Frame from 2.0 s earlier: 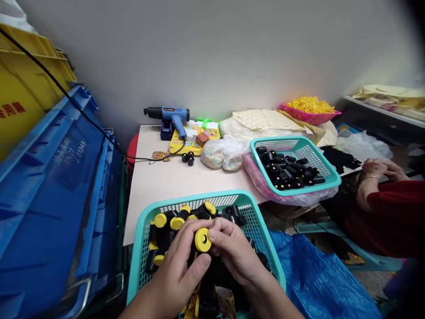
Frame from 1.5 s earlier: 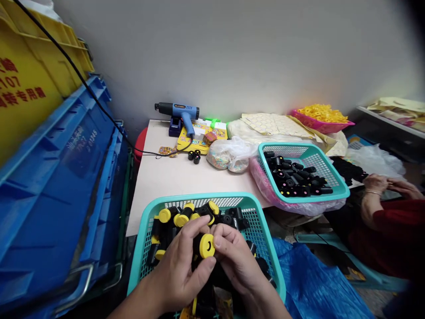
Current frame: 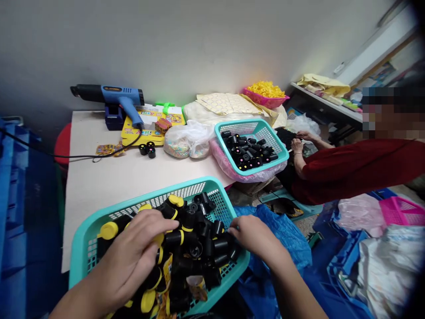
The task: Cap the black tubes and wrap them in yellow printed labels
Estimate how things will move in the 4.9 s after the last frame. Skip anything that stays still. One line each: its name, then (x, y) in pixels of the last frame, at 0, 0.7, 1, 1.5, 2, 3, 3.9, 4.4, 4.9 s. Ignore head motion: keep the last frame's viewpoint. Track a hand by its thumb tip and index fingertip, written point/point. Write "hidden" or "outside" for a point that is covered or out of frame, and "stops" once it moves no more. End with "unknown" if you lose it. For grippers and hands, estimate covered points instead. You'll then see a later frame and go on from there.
black tube: (143, 149) (143, 146) (131, 143) (148, 225) (144, 243) (153, 259) hidden hidden hidden
yellow cap: hidden (220, 226) (208, 206) (168, 213) (152, 233) (162, 259) hidden hidden hidden
left hand: (159, 242)/(180, 226) (147, 149)/(145, 143) (137, 146)/(133, 138) (151, 233)/(161, 204) (149, 247)/(160, 215) (159, 268)/(155, 237) (185, 225)/(194, 217) (184, 229)/(191, 227) (154, 150)/(150, 146)
right hand: (229, 225)/(232, 233) (225, 224)/(232, 227) (216, 202)/(213, 201) (180, 215)/(178, 205) (160, 232)/(170, 209) (157, 274)/(143, 249) (211, 243)/(209, 232) (206, 239)/(207, 227) unknown

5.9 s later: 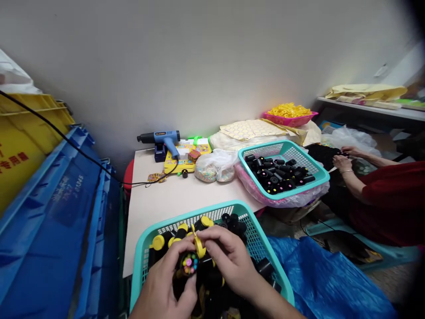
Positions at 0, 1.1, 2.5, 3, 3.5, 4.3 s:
yellow cap: (199, 245) (195, 266) (194, 242) hidden hidden hidden
black tube: (185, 174) (185, 174) (185, 174) (184, 173) (186, 191) (195, 259)
yellow cap: hidden hidden hidden hidden (239, 239) (197, 252)
left hand: (187, 272)/(197, 248) (192, 276)/(192, 237) (198, 244)/(206, 237) (187, 177)/(186, 169) unknown
right hand: (204, 248)/(193, 238) (203, 262)/(199, 249) (250, 258)/(250, 264) (245, 255)/(241, 258) (250, 235)/(253, 238) (217, 251)/(204, 247)

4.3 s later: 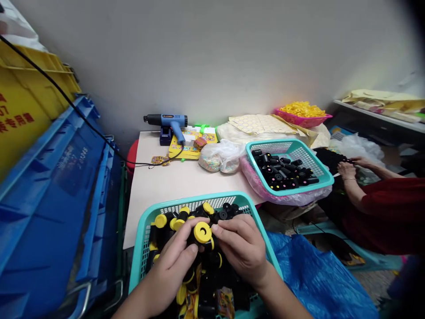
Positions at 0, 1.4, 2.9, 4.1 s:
teal plastic basket: (205, 261) (205, 261) (195, 232) (171, 205)
black tube: (198, 239) (198, 249) hidden hidden
yellow cap: (203, 232) (203, 258) hidden hidden
left hand: (193, 241)/(204, 222) (199, 265)/(204, 231) (199, 206)/(209, 193) (121, 200)/(119, 202)
right hand: (221, 234)/(212, 228) (225, 233)/(205, 248) (266, 281)/(262, 279) (249, 192)/(248, 197)

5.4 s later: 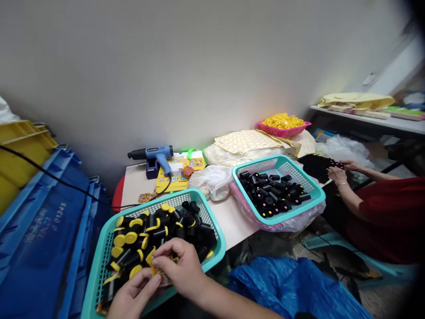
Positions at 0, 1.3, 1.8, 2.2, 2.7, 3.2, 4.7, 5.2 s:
yellow printed label sleeve: (157, 264) (80, 318) (113, 287) (132, 263) (139, 262) (135, 267) (140, 268) (144, 269)
black tube with yellow cap: hidden (151, 227) (142, 274) (134, 290) (128, 294) (122, 296) (126, 291) (131, 294)
left hand: (158, 272)/(162, 277) (78, 310)/(89, 299) (109, 283)/(104, 281) (126, 261)/(132, 262) (132, 273)/(134, 274) (116, 275)/(128, 274) (136, 290)/(130, 274) (140, 294)/(138, 276)
right hand: (153, 262)/(152, 257) (147, 230)/(143, 224) (131, 287)/(135, 267) outside/(123, 295) (139, 267)/(141, 265) (135, 272)/(136, 273) (138, 286)/(141, 278) (140, 289)/(145, 280)

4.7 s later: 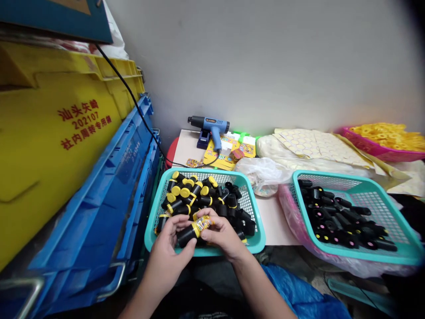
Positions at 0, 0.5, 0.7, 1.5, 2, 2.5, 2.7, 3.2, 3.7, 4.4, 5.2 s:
yellow printed label sleeve: (203, 223) (203, 225) (205, 227) (202, 224) (231, 190) (227, 184) stops
black tube with yellow cap: (187, 234) (189, 238) (191, 241) (187, 235) (175, 226) (174, 214) (181, 206) hidden hidden hidden hidden
yellow printed label sleeve: hidden hidden hidden hidden hidden hidden hidden (192, 224) (181, 236) (178, 233) (167, 214)
left hand: (195, 238)/(190, 223) (197, 242)/(195, 227) (196, 245)/(194, 230) (195, 242)/(194, 225) (179, 226)/(177, 215) (182, 212)/(179, 202) (186, 207)/(185, 198) (188, 221)/(179, 206) (178, 220)/(177, 211) (178, 218)/(178, 227) (166, 199)/(167, 205)
right hand: (200, 237)/(199, 231) (200, 240)/(201, 234) (205, 247)/(201, 239) (202, 236)/(198, 233) (228, 196)/(227, 194) (198, 217)/(194, 214) (205, 208)/(204, 212) (195, 223)/(197, 206) (181, 224)/(186, 231) (184, 235)/(183, 240) (190, 237)/(188, 233)

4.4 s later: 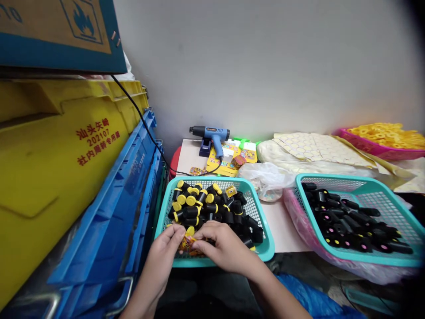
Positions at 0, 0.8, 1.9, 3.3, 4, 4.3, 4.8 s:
yellow printed label sleeve: (187, 242) (175, 223) (202, 219) (190, 236) (201, 233) (206, 236) (204, 239)
bunch of yellow printed labels: hidden (195, 244) (221, 221) (209, 247) stops
black tube with yellow cap: hidden hidden hidden (211, 199) (219, 231) (219, 235) (211, 239)
left hand: (187, 227)/(187, 236) (174, 209)/(174, 214) (200, 213)/(205, 212) (194, 231)/(192, 227) (199, 231)/(199, 227) (204, 235)/(206, 231) (214, 246)/(209, 231)
right hand: (193, 244)/(192, 249) (198, 246)/(196, 242) (220, 223)/(224, 220) (217, 201)/(206, 191) (227, 225)/(221, 223) (222, 230)/(221, 232) (225, 233)/(210, 226)

